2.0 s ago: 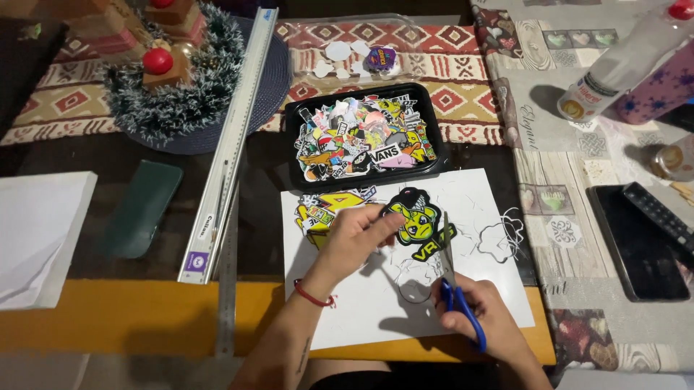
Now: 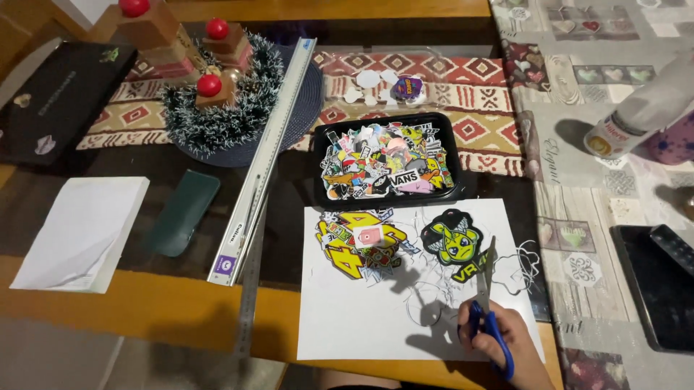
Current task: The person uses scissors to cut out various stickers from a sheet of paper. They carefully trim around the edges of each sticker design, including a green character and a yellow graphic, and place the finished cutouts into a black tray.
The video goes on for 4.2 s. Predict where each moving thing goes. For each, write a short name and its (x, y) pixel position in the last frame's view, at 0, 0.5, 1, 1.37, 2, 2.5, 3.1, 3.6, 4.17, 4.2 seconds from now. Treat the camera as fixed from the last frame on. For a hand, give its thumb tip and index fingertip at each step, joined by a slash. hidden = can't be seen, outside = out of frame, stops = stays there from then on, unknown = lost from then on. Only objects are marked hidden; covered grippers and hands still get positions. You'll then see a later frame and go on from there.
blue-handled scissors: (485, 307) (484, 307) (488, 310) (484, 321) (461, 308) (460, 313) (478, 306) stops
green character VR46 sticker: (457, 246) (456, 245) (461, 244) (458, 253) (437, 257) (433, 261) (449, 271) stops
right hand: (478, 340)/(461, 324) (476, 340)/(461, 326) (482, 341)/(463, 328) (477, 363)/(459, 341) (446, 341)/(439, 320) (447, 348)/(443, 329) (462, 339)/(449, 316) (465, 338)/(452, 320) (461, 335)/(458, 323) (460, 336)/(458, 324)

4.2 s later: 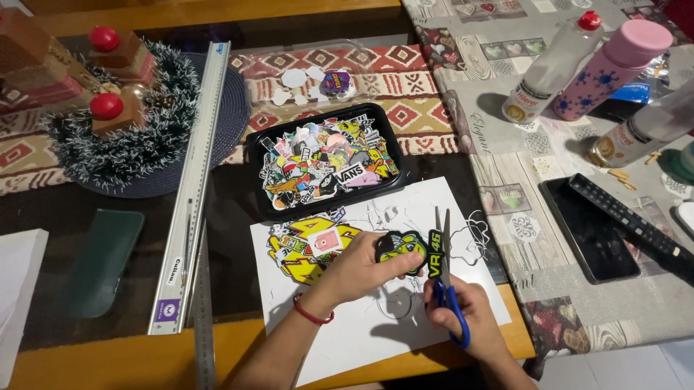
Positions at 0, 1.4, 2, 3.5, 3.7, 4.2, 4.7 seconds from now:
blue-handled scissors: (445, 280) (439, 283) (436, 279) (427, 291) stops
green character VR46 sticker: (410, 252) (394, 224) (409, 222) (420, 230) (419, 231) (426, 234) (432, 234)
left hand: (422, 258)/(391, 273) (414, 260)/(368, 259) (410, 247)/(405, 266) (397, 235)/(387, 247) (397, 235)/(388, 245) (404, 240)/(391, 250) (407, 244)/(397, 253)
right hand: (432, 314)/(427, 303) (427, 319)/(427, 311) (423, 316)/(414, 297) (420, 330)/(424, 321) (418, 332)/(425, 324) (415, 327)/(421, 318) (417, 325)/(416, 310)

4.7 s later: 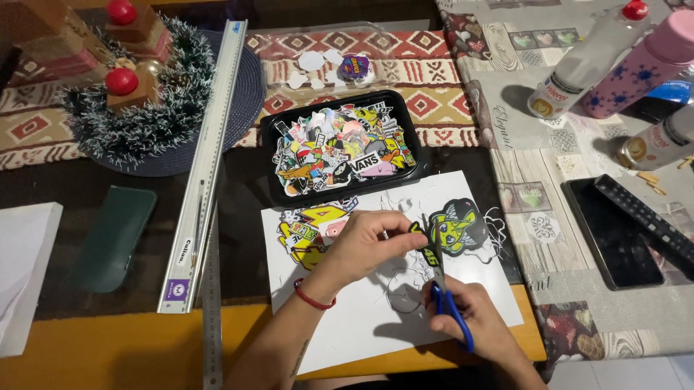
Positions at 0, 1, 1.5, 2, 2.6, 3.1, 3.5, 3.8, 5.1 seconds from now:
blue-handled scissors: (440, 284) (457, 281) (457, 280) (461, 282) (462, 282) (466, 282) (468, 285) (463, 280) (458, 287)
green character VR46 sticker: (451, 231) (438, 243) (439, 241) (440, 243) (445, 248) (444, 251) (453, 255) (445, 251) (422, 245)
left hand: (425, 239)/(413, 248) (431, 247)/(415, 259) (429, 248)/(410, 262) (430, 248)/(403, 262) (435, 255)/(409, 272) (435, 256)/(401, 271) (443, 262)/(405, 273) (436, 257)/(396, 266) (415, 234)/(372, 242)
right hand: (430, 323)/(428, 307) (455, 323)/(434, 303) (455, 320)/(437, 302) (455, 323)/(443, 304) (456, 322)/(439, 300) (459, 324)/(451, 308) (465, 321)/(439, 308) (460, 321)/(446, 305) (448, 327)/(450, 316)

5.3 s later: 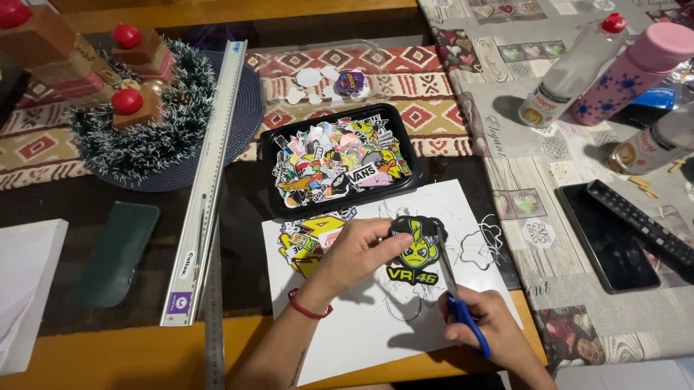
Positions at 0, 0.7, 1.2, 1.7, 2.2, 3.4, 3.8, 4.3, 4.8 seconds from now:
blue-handled scissors: (454, 292) (461, 289) (460, 290) (463, 289) (461, 288) (464, 289) (463, 285) (464, 285) (475, 275)
green character VR46 sticker: (415, 250) (439, 265) (437, 266) (448, 271) (446, 269) (445, 272) (433, 267) (429, 264) (412, 245)
left hand: (410, 238)/(380, 258) (429, 258)/(398, 273) (428, 258)/(395, 273) (438, 270)/(403, 280) (436, 268)/(397, 275) (437, 267)/(402, 279) (426, 258)/(387, 265) (423, 251)/(381, 253) (411, 237)/(375, 244)
right hand: (441, 332)/(446, 324) (459, 331)/(435, 316) (460, 331)/(433, 307) (457, 327)/(435, 311) (458, 327)/(442, 316) (459, 327)/(436, 308) (459, 326)/(439, 295) (454, 323)/(449, 307) (466, 295)/(445, 284)

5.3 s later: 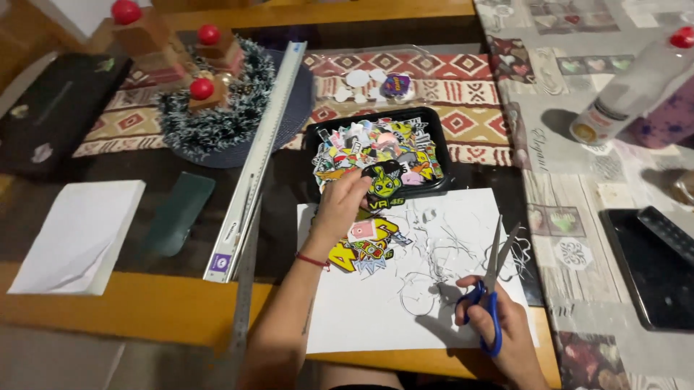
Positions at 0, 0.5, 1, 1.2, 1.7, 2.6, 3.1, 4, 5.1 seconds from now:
blue-handled scissors: (488, 288) (485, 292) (480, 296) (486, 296) (478, 300) (478, 297) (502, 256) (481, 268) (454, 288)
green character VR46 sticker: (384, 185) (366, 181) (397, 135) (406, 141) stops
small pink sticker with white border: (362, 229) (362, 229) (362, 229) (362, 229) (361, 232) (440, 232) (447, 261) (436, 241) (433, 240)
left hand: (367, 180)/(353, 199) (352, 173)/(344, 191) (390, 126)/(390, 114) (381, 114)/(367, 93) (371, 232)/(356, 217) (428, 222)/(430, 220) (433, 250)/(437, 247) (433, 241)/(419, 263) (430, 240)/(429, 250)
right hand: (473, 306)/(460, 285) (465, 316)/(455, 294) (458, 323)/(452, 300) (465, 320)/(458, 298) (456, 327)/(452, 302) (450, 324)/(451, 300) (458, 273)/(476, 256) (449, 288)/(456, 268) (436, 324)/(433, 294)

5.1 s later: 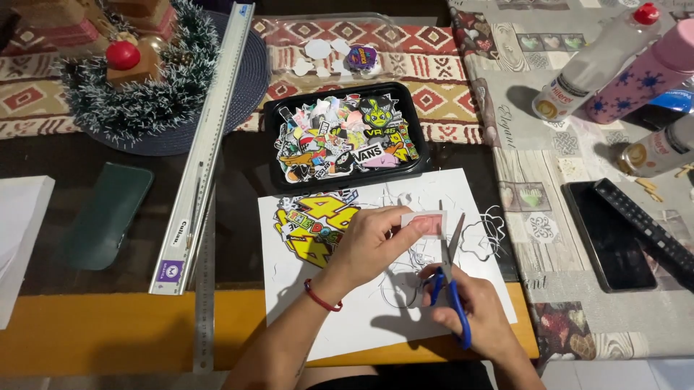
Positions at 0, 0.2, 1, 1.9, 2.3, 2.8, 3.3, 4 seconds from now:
blue-handled scissors: (447, 272) (445, 272) (446, 270) (475, 260) (484, 254) (467, 260) (444, 281) (443, 278)
small pink sticker with white border: (425, 224) (426, 225) (425, 227) (434, 245) (439, 259) (433, 234) stops
left hand: (427, 225)/(422, 236) (426, 226)/(432, 232) (428, 227)/(409, 245) (437, 245)/(389, 245) (448, 260)/(431, 269) (433, 246)/(396, 251) (426, 240)/(386, 246) (432, 243)/(389, 247)
right hand: (434, 314)/(422, 280) (431, 312)/(420, 284) (425, 304)/(429, 290) (447, 280)/(447, 265) (452, 267)/(454, 279) (441, 276)/(438, 271) (422, 313)/(423, 290) (421, 311)/(428, 297)

